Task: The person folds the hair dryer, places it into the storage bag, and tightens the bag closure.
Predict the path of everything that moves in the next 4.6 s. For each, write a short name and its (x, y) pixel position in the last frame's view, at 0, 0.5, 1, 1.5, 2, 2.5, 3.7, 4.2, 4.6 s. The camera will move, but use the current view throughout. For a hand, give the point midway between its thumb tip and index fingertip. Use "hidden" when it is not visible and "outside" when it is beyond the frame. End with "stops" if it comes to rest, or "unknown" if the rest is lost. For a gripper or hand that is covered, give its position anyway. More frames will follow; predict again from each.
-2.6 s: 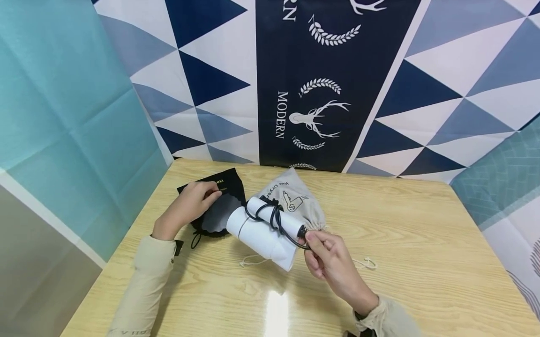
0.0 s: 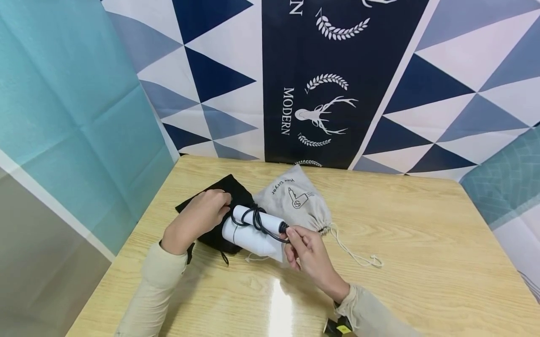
white folded hair dryer with black cord: (256, 233) (257, 234) (252, 243) (250, 250) (250, 251) (251, 252) (261, 244) (261, 239) (259, 238)
black drawstring hair dryer bag: (215, 213) (224, 218) (223, 232) (217, 228) (217, 228) (216, 228) (232, 227) stops
left hand: (237, 210) (242, 208) (249, 212) (252, 216) (254, 222) (259, 226) (272, 223) (272, 224) (267, 218)
right hand: (292, 236) (289, 240) (283, 247) (280, 259) (280, 264) (281, 265) (286, 243) (279, 238) (273, 242)

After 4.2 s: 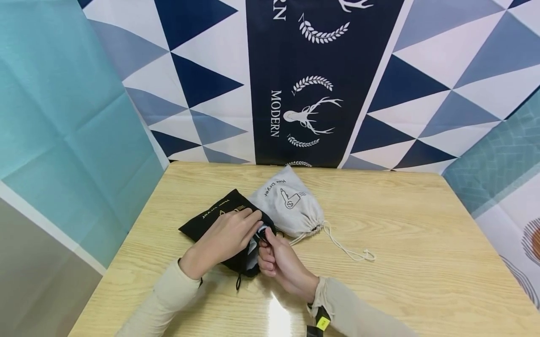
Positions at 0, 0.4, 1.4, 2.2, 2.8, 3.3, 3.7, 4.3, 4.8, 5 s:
black drawstring hair dryer bag: (228, 231) (226, 229) (224, 229) (229, 225) stops
left hand: (267, 225) (261, 219) (262, 223) (269, 233) (269, 235) (263, 253) (241, 276) (237, 272) (234, 269) (229, 272)
right hand: (274, 238) (268, 243) (270, 239) (264, 238) (266, 251) (292, 224) (286, 227) (291, 234) (292, 244) (294, 240)

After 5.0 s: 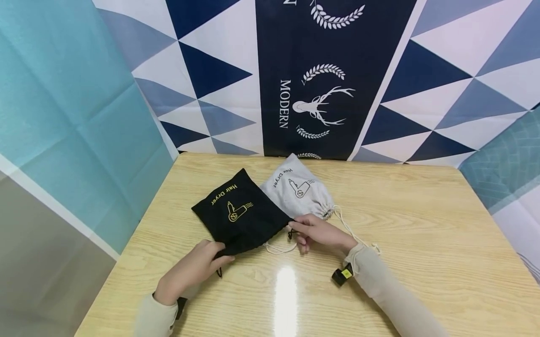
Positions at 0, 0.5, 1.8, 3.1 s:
left hand: (236, 262) (222, 253) (214, 240) (209, 238)
right hand: (302, 232) (310, 220) (308, 210) (334, 196)

